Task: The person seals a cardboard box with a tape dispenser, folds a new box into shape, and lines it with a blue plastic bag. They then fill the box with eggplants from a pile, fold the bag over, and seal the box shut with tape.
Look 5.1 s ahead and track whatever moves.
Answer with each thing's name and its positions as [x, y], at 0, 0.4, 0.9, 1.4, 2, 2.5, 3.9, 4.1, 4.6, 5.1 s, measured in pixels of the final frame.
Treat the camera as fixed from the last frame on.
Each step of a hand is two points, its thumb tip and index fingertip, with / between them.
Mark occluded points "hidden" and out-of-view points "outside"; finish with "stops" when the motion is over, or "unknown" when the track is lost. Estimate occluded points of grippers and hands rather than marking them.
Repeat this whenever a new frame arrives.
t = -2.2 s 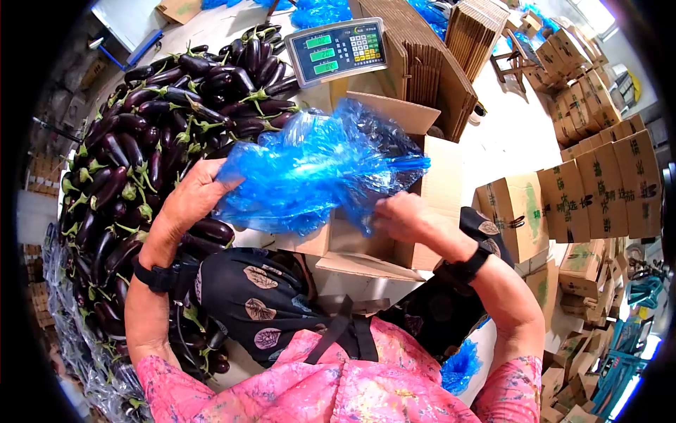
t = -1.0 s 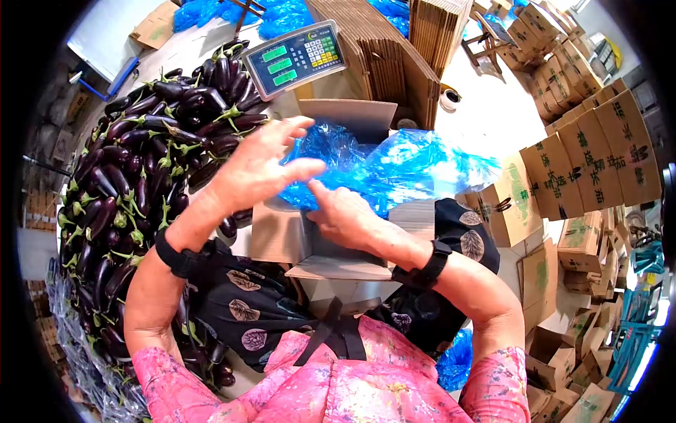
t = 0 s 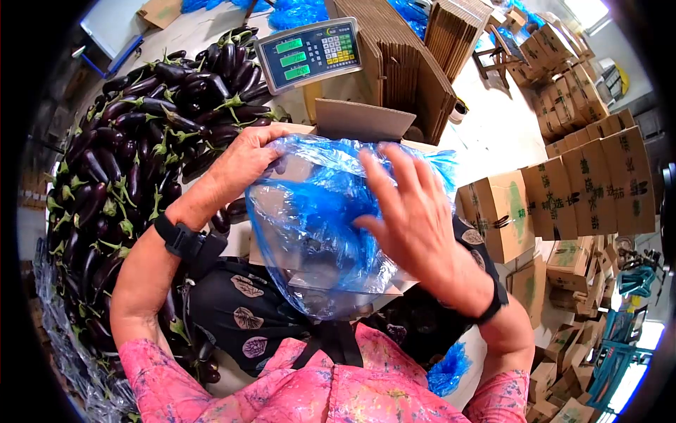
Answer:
blue plastic bag: [333, 222] [305, 203] [332, 152] [346, 155] [339, 145] [342, 216] [355, 218] [346, 218] [353, 229] [351, 199]
open cardboard box: [343, 206] [343, 206] [343, 206] [343, 206] [343, 206] [343, 206] [356, 228] [347, 225] [353, 234] [350, 207]
left hand: [292, 148]/[310, 144] [236, 171]/[237, 177] [275, 102]/[275, 107] [253, 176]/[252, 166] [306, 183]/[305, 174] [248, 310]/[246, 300] [275, 245]/[288, 232] [271, 260]/[273, 257] [255, 187]/[247, 170] [301, 112]/[306, 117]
right hand: [369, 209]/[366, 171] [417, 139]/[420, 143] [408, 83]/[411, 85] [452, 140]/[455, 142] [395, 187]/[393, 160] [417, 301]/[409, 297] [427, 222]/[435, 207] [424, 169]/[433, 170] [415, 158]/[413, 162] [448, 111]/[441, 111]

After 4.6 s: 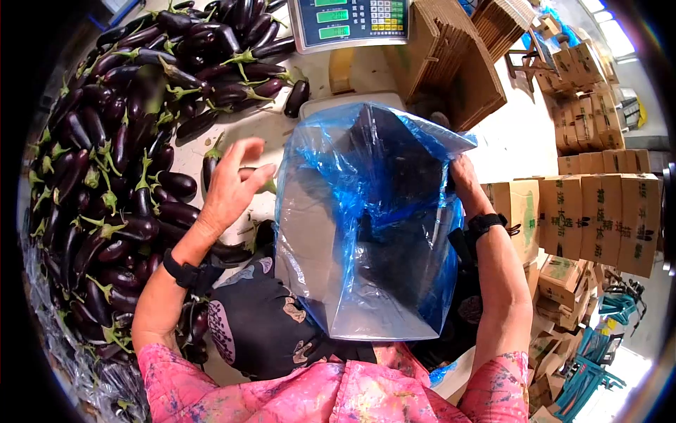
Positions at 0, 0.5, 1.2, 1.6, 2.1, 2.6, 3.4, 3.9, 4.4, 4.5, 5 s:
blue plastic bag: [368, 217] [390, 197] [384, 197] [387, 213] [379, 209] [386, 185] [357, 189] stops
open cardboard box: [368, 222] [389, 208] [386, 209] [385, 215] [379, 213] [371, 200] stops
dark purple eggplant: [210, 171] [210, 171] [210, 171] [210, 171] [210, 171] [210, 171] [238, 153] [381, 239] hidden hidden hidden
glossy purple eggplant: [182, 215] [182, 215] [182, 215] [182, 215] [182, 215] [182, 215] [182, 215] [182, 215] [183, 216] [180, 209] [166, 237]
left hand: [273, 169]/[261, 144] [351, 83]/[354, 90] [343, 102]/[337, 104] [328, 111]/[328, 116] [321, 130]/[326, 126] [265, 141]/[265, 140] [259, 191]/[223, 132] [197, 259]/[185, 240] [188, 221]/[193, 206] [178, 219]/[181, 195] [201, 261]/[160, 202]
right hand: [446, 152]/[441, 154] [500, 115]/[493, 113] [461, 143]/[472, 137] [348, 219]/[351, 214] [367, 241]/[364, 215] [355, 233]/[351, 226] [272, 185]/[289, 129] [360, 216]/[358, 216] [353, 212]/[348, 217] [360, 223]/[360, 227] [293, 172]/[267, 202]

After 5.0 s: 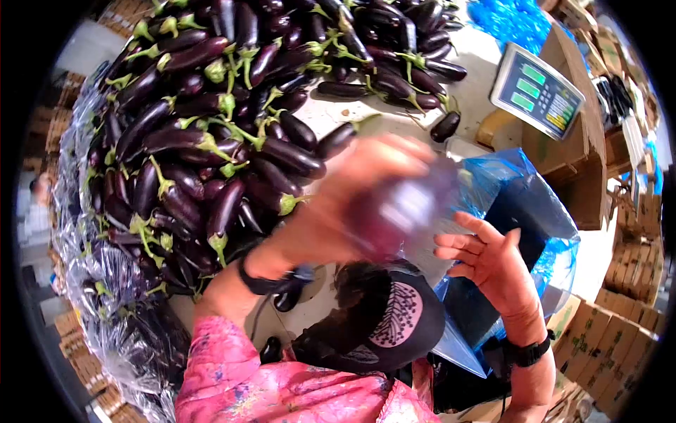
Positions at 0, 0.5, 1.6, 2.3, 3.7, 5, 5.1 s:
dark purple eggplant: hidden [482, 289] [467, 269] hidden hidden hidden hidden
large thick eggplant: [293, 158] [307, 158] [337, 160] [532, 254] hidden hidden hidden
short dark eggplant: [336, 141] [336, 141] [336, 141] [336, 141] [349, 141] [472, 264] [469, 264]
left hand: [409, 249]/[420, 173] [310, 163]/[307, 152] [341, 152]/[335, 142] [505, 274]/[536, 230] [349, 154]/[340, 134] [441, 130]/[430, 118] [449, 131]/[432, 118]
right hand: [506, 220]/[457, 223] [486, 268]/[477, 270] [514, 241]/[508, 242] [543, 269]/[531, 229] [467, 285]/[487, 245] [449, 238]/[473, 229] [448, 240]/[473, 230]

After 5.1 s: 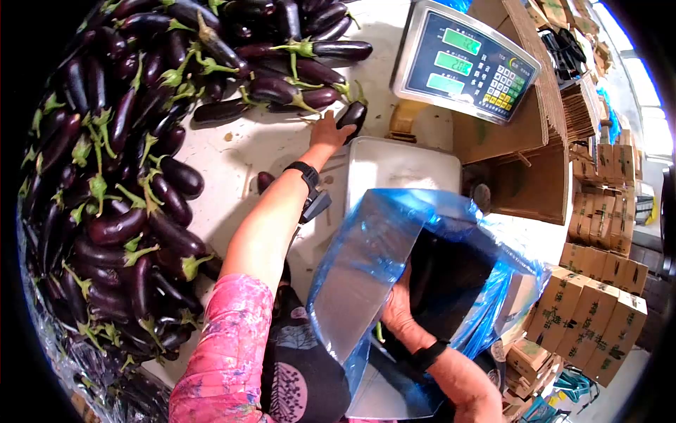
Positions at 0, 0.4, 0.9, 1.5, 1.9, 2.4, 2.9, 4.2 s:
small curved eggplant: [265, 182] [265, 182] [265, 182] [265, 182] [265, 182] [266, 190] [323, 225] [446, 296]
short dark eggplant: [399, 291] [397, 301] [392, 316] [392, 316] [392, 316] hidden hidden hidden
small dark long-stemmed eggplant: [351, 119] [334, 128] [316, 224] [416, 265] [418, 267] [413, 257] [484, 310] hidden
left hand: [354, 128]/[332, 115] [326, 127]/[332, 128] [251, 182]/[324, 191] [335, 221]/[339, 212] [266, 225]/[262, 217] [285, 206]/[268, 203] [355, 311]/[363, 230] [426, 340]/[448, 283]
right hand: [366, 273]/[398, 248] [377, 251]/[414, 233] [444, 323]/[445, 308] [407, 277]/[426, 271] [409, 278]/[412, 260] [404, 264]/[406, 243] [485, 320]/[473, 307] [462, 364]/[464, 321]

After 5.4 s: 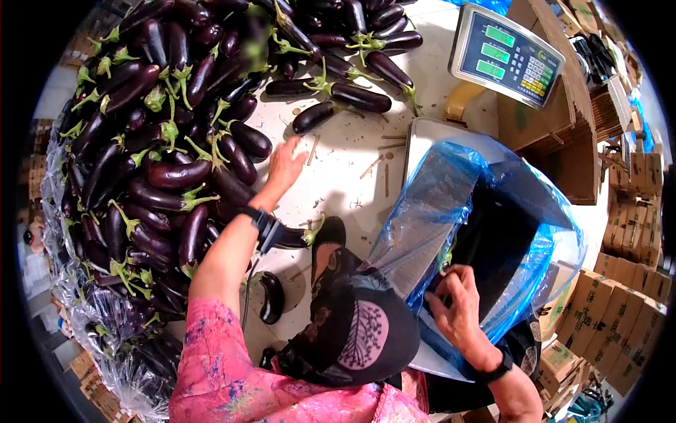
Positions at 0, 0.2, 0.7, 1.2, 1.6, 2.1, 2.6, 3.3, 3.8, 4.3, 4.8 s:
dark long-stemmed eggplant: [314, 116] [316, 113] [340, 166] [501, 240] [521, 276] [453, 277] [454, 284] [439, 282] [436, 282] hidden hidden
plump purple eggplant: [250, 140] [250, 140] [250, 140] [250, 140] [250, 140] [250, 140] [246, 135] [265, 124] [470, 267] [336, 189] [353, 182]
left hand: [305, 155]/[298, 138] [315, 126]/[303, 104] [340, 169]/[339, 161] [490, 277]/[499, 217] [505, 307]/[535, 231] [324, 212]/[325, 199] [274, 145]/[268, 125] [262, 137]/[274, 107] [455, 279]/[518, 259] [335, 218]/[351, 187] [316, 144]/[319, 126]
right hand: [431, 298]/[441, 286] [445, 283]/[457, 269] [438, 278]/[446, 265] [517, 286]/[518, 261] [537, 256]/[526, 237] [439, 265]/[444, 262] [440, 267]/[444, 262] [430, 257]/[449, 259] [447, 270]/[456, 268] [453, 266]/[461, 259] [452, 265]/[462, 255]

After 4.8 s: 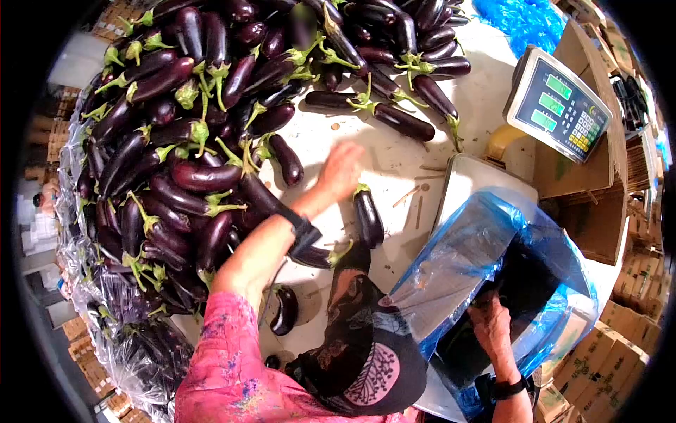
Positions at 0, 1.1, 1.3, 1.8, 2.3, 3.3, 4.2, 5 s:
long purple eggplant: [331, 100] [355, 179] [395, 215] [512, 345] [468, 349] hidden hidden hidden
large reddish-purple eggplant: [213, 239] [213, 239] [213, 239] [213, 239] [213, 239] [213, 239] [213, 239] [226, 285]
left hand: [355, 168]/[360, 150] [348, 164]/[366, 148] [408, 222]/[421, 178] [529, 368]/[527, 337] [497, 366]/[492, 340] unknown
right hand: [471, 310]/[483, 302] [471, 322]/[485, 311] [481, 330]/[495, 311] [536, 336]/[546, 321] outside outside unknown

